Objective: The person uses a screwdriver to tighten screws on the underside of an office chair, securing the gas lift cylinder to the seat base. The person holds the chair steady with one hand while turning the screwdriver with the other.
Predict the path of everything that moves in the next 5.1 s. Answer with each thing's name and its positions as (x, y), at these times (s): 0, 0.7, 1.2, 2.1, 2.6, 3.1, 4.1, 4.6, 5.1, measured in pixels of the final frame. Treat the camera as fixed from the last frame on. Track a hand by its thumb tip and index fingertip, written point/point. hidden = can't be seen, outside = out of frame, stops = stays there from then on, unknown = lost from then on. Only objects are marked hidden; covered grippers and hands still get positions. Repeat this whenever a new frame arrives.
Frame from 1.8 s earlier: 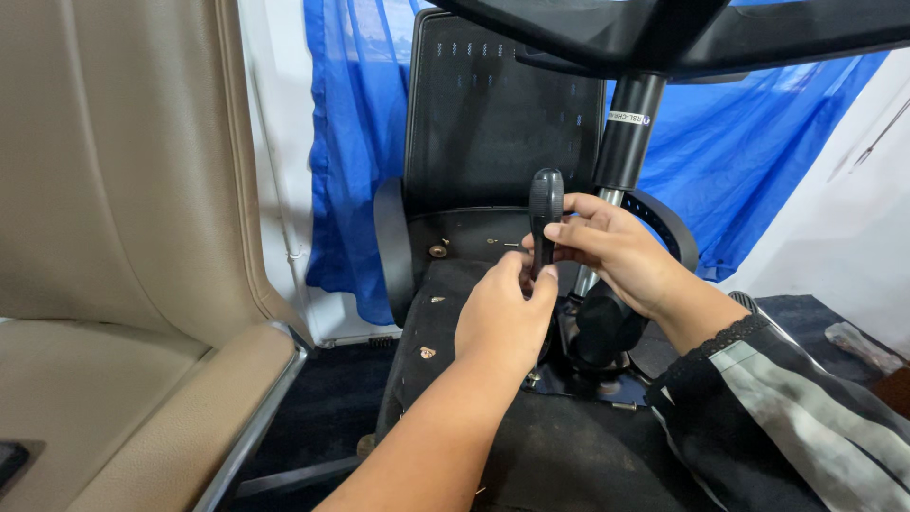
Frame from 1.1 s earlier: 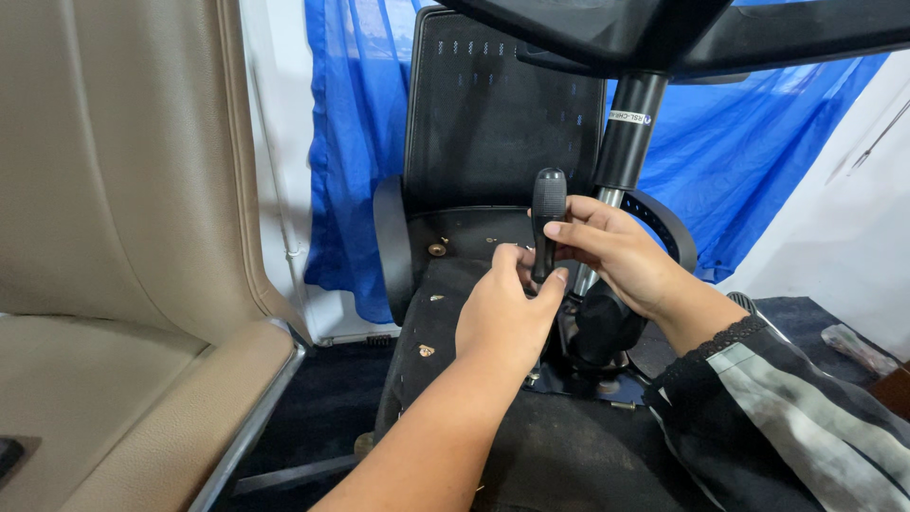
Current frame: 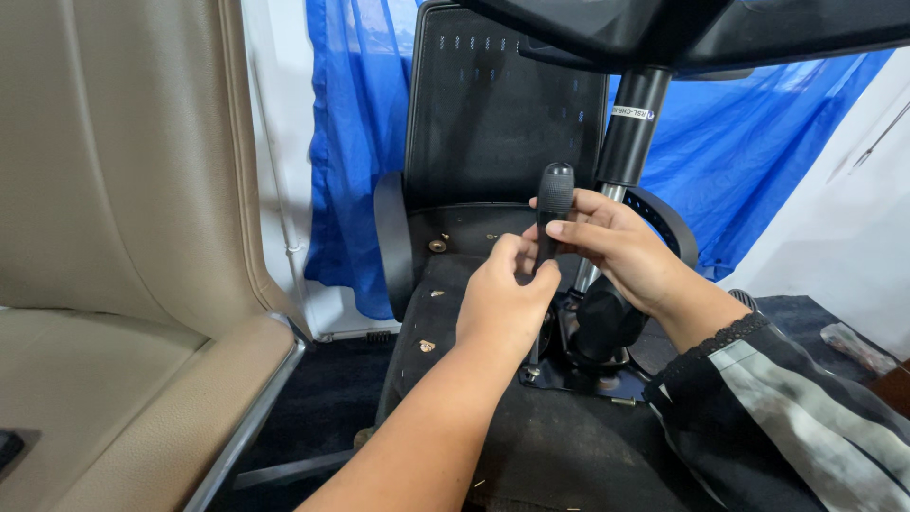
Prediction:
left hand: (556, 267)/(538, 257) (555, 258)/(536, 262) (556, 258)/(532, 255) (564, 261)/(540, 251) (568, 265)/(543, 258) (571, 267)/(540, 257) (555, 260)/(535, 241) (566, 268)/(530, 237) (556, 274)/(528, 228)

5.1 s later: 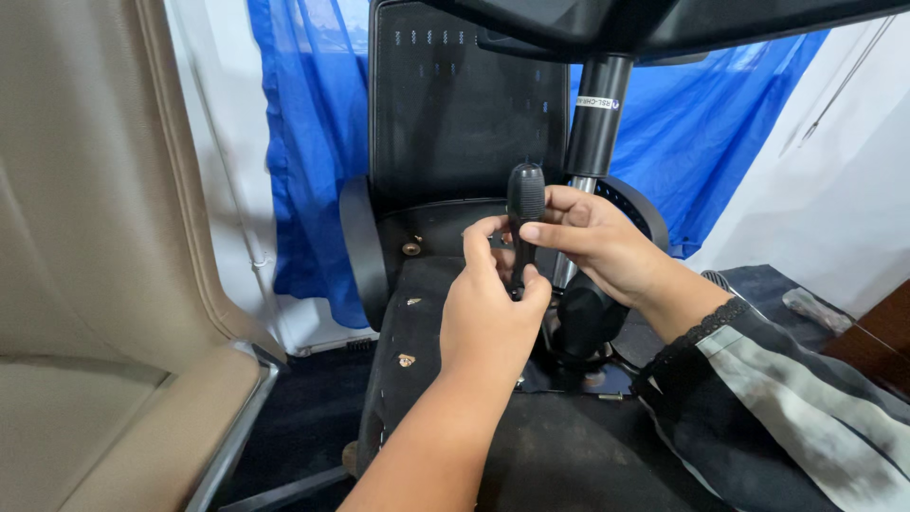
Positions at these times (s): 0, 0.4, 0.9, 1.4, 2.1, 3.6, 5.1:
left hand: (535, 275)/(502, 228) (539, 263)/(505, 222) (537, 273)/(503, 224) (531, 378)/(504, 359) (525, 386)/(511, 369) (534, 381)/(522, 370) (525, 374)/(519, 363)
right hand: (528, 229)/(508, 213) (528, 225)/(510, 202) (516, 236)/(500, 210) (542, 201)/(540, 191) (544, 205)/(533, 195) (535, 214)/(518, 199) (535, 225)/(525, 192)

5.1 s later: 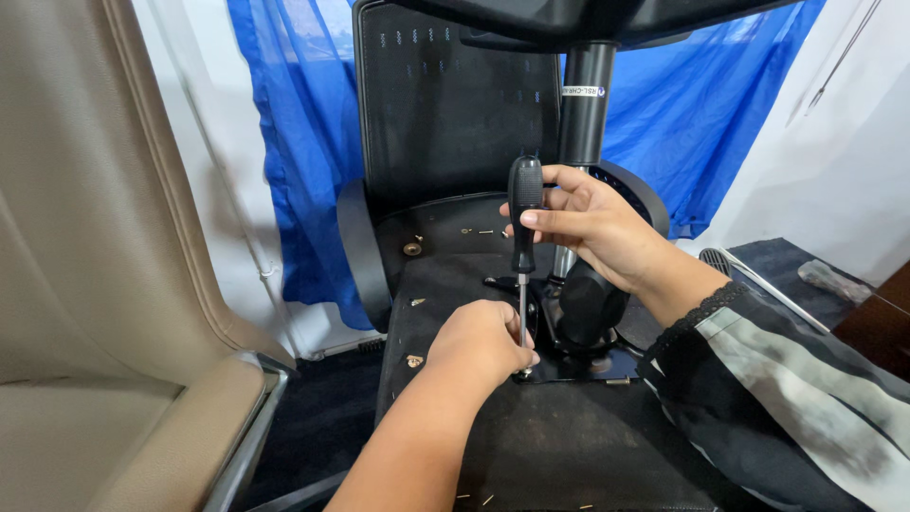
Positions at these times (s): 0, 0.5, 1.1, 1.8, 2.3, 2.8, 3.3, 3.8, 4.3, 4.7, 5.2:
black-handled screwdriver: (523, 259) (526, 258) (522, 261) (521, 260) (522, 260) (520, 258) (527, 259) (520, 259) (544, 246) stops
left hand: (530, 363)/(523, 352) (533, 370)/(526, 353) (535, 378)/(526, 360) (542, 373)/(528, 361) (542, 272)/(516, 267) (535, 271)/(523, 276) (541, 270)/(531, 282) (531, 269)/(536, 283) (557, 369)/(535, 364) (539, 381)/(513, 362) (526, 380)/(534, 376)
right hand: (528, 215)/(516, 182) (531, 213)/(521, 181) (529, 223)/(511, 190) (523, 236)/(508, 185) (517, 245)/(513, 186) (527, 234)/(505, 198) (519, 245)/(506, 200) (524, 234)/(502, 204) (544, 201)/(531, 180) (546, 205)/(533, 181) (542, 210)/(530, 185)

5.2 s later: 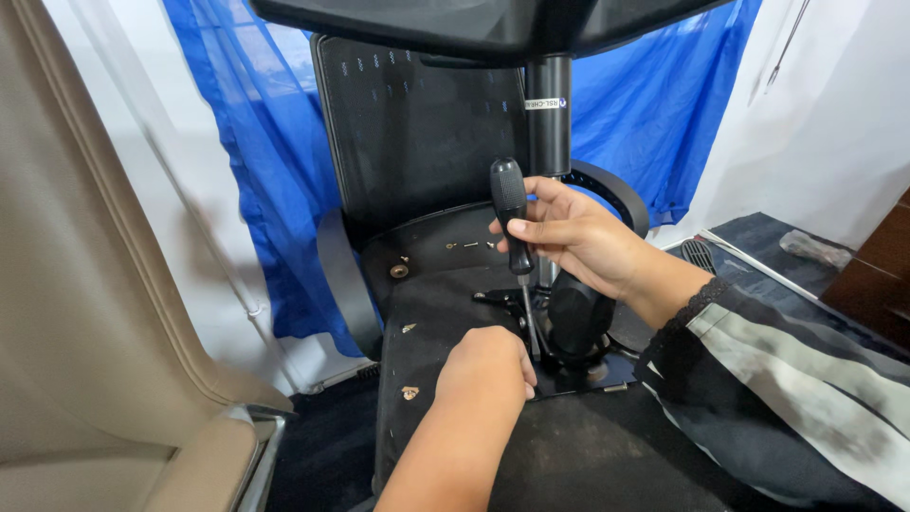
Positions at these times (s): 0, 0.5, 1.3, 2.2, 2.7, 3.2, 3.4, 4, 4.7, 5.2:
black-handled screwdriver: (520, 260) (520, 259) (510, 275) (506, 272) (508, 270) (509, 273) (511, 272) (510, 275) stops
left hand: (521, 394)/(529, 388) (531, 388)/(507, 374) (526, 382)/(511, 371) (529, 376)/(517, 367) (530, 379)/(516, 372) (528, 382)/(519, 378) (527, 381)/(522, 376) (533, 382)/(520, 375) stops
right hand: (517, 222)/(502, 198) (516, 223)/(501, 196) (511, 242)/(491, 216) (507, 238)/(485, 210) (505, 240)/(488, 206) (500, 247)/(489, 206) (502, 245)/(491, 207) (509, 235)/(484, 204) (510, 247)/(487, 198) (502, 257)/(480, 199)

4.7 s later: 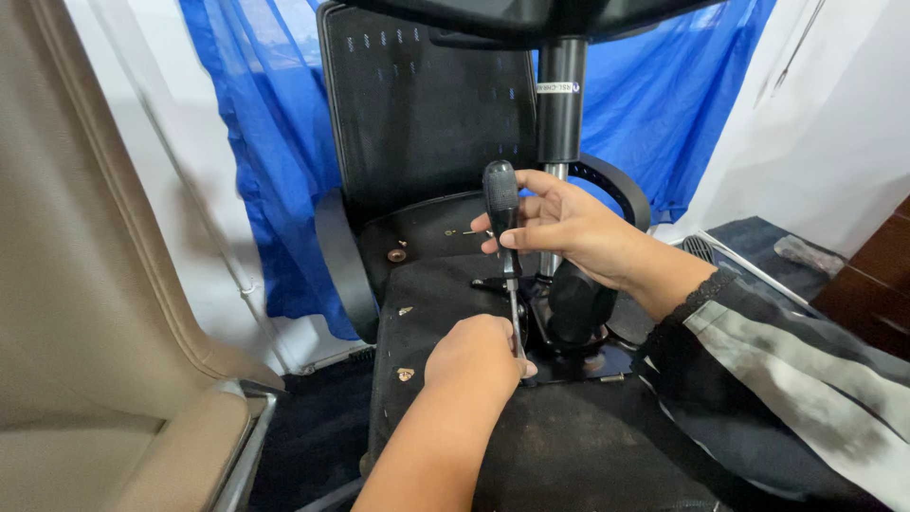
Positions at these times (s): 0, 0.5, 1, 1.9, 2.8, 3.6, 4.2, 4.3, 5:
right hand: (509, 236)/(488, 185) (501, 246)/(480, 186) (498, 263)/(486, 199) (500, 248)/(484, 207) (495, 252)/(488, 203) (495, 259)/(486, 209) (487, 266)/(488, 205) (494, 265)/(492, 163) (493, 269)/(476, 167)

